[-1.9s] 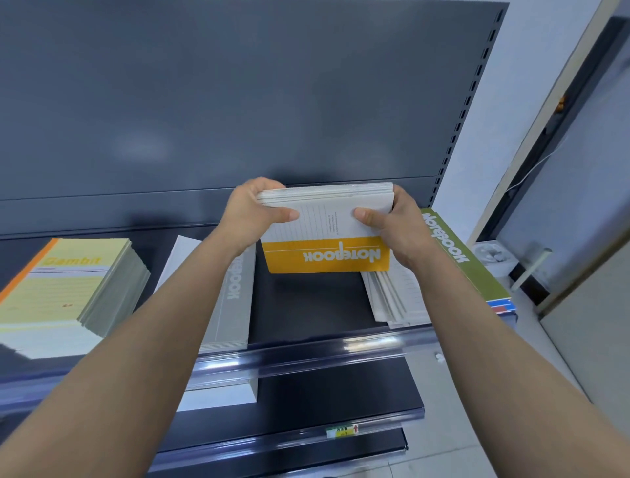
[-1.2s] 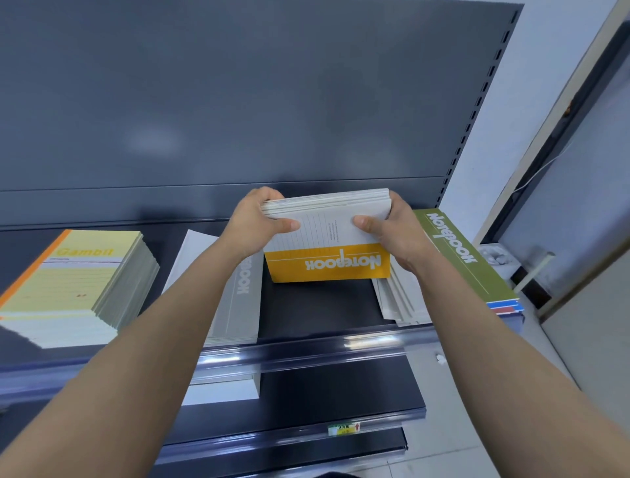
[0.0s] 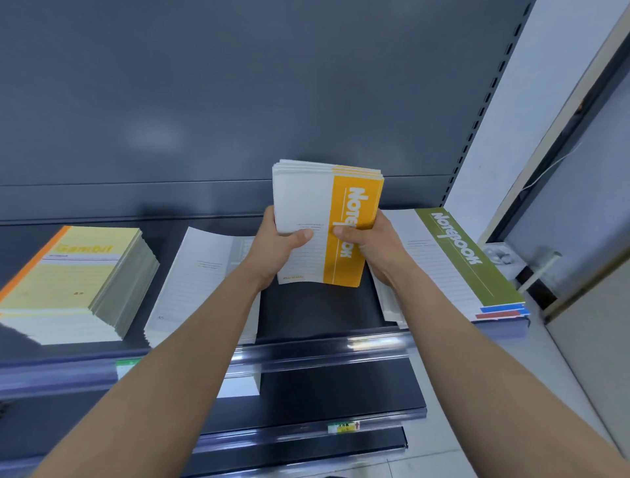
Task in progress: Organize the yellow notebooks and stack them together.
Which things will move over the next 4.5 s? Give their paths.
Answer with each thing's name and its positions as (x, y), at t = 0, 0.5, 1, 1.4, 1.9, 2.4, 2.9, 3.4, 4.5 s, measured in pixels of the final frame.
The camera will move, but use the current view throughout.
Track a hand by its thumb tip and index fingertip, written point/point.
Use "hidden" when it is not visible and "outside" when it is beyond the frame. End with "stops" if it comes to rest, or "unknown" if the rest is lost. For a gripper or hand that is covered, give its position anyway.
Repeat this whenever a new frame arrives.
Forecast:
stack of yellow-and-white notebooks: (326, 225) (323, 228) (318, 272) (322, 279) stops
left hand: (313, 230)/(295, 208) (311, 220)/(300, 214) (298, 266)/(294, 262) (291, 269)/(289, 268) (285, 268)/(284, 265) (277, 269)/(283, 267) (282, 272)/(281, 269) (281, 272)/(284, 269) (366, 237)/(357, 235)
right hand: (330, 227)/(340, 207) (332, 220)/(341, 208) (323, 256)/(344, 256) (324, 261)/(348, 251) (338, 260)/(350, 254) (353, 256)/(353, 260) (352, 266)/(356, 270) (354, 266)/(358, 270) (423, 227)/(436, 231)

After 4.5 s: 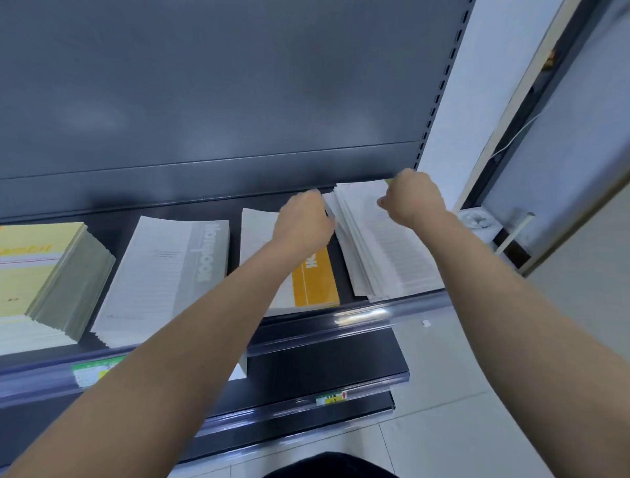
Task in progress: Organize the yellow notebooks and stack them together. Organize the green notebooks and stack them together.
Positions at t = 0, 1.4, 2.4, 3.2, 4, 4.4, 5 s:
stack of green-and-white notebooks: (399, 239) (430, 167) (465, 173) (454, 174) (460, 177) (468, 172) (459, 176)
left hand: (329, 212)/(320, 211) (396, 176)/(367, 151) (424, 195)/(365, 171) (407, 218)/(371, 192) (435, 178)/(424, 141) (398, 124)/(388, 131) (368, 136)/(376, 137)
right hand: (389, 197)/(401, 200) (438, 162)/(450, 159) (468, 152)/(452, 139) (496, 79)/(477, 94) (468, 186)/(471, 158) (489, 141)/(474, 145) (499, 131)/(481, 141)

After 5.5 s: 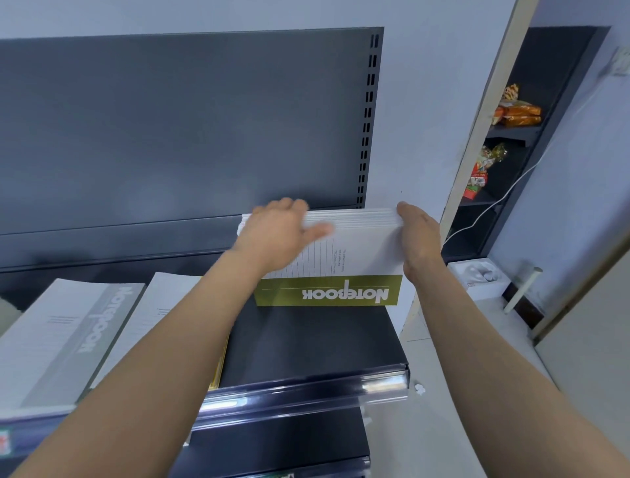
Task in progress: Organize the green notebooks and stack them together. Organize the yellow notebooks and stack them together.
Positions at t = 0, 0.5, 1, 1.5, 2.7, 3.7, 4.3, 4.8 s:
stack of green-and-white notebooks: (327, 258) (326, 253) (321, 228) (312, 242) (309, 305) (306, 305) stops
left hand: (324, 224)/(300, 213) (340, 250)/(329, 215) (306, 235)/(287, 211) (301, 257)/(279, 232) (281, 297)/(273, 296) (271, 297)/(261, 292) (150, 318)/(139, 323) (174, 326)/(161, 321)
right hand: (402, 204)/(396, 215) (394, 228)/(388, 234) (347, 211)/(351, 194) (330, 255)/(337, 226) (318, 281)/(336, 282) (349, 280)/(355, 281) (229, 284)/(243, 294) (201, 321)/(217, 308)

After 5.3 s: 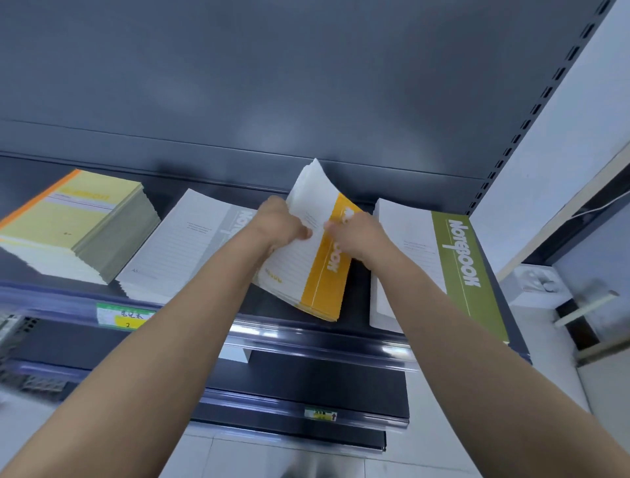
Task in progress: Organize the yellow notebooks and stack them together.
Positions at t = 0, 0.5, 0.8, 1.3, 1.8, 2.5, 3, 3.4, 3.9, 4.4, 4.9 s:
stack of yellow-and-white notebooks: (310, 246) (320, 179) (309, 168) (300, 174) (303, 178) (328, 136) (316, 215) (311, 249) (311, 261) (310, 268) (312, 269)
left hand: (312, 232)/(291, 216) (319, 172)/(327, 146) (309, 162)/(320, 141) (284, 165)/(282, 144) (300, 175)/(307, 143) (318, 130)/(308, 116) (311, 209)/(307, 212) (308, 239)/(296, 239) (290, 244)/(287, 242) (290, 253)/(284, 248) (292, 254)/(286, 247)
right hand: (325, 219)/(335, 235) (358, 135)/(365, 148) (351, 137)/(364, 148) (349, 143)/(345, 151) (353, 149)/(344, 158) (346, 152)/(373, 155) (343, 203)/(352, 206) (341, 235)/(344, 239) (340, 249)/(343, 254) (341, 251)/(350, 249) (342, 254)/(350, 250)

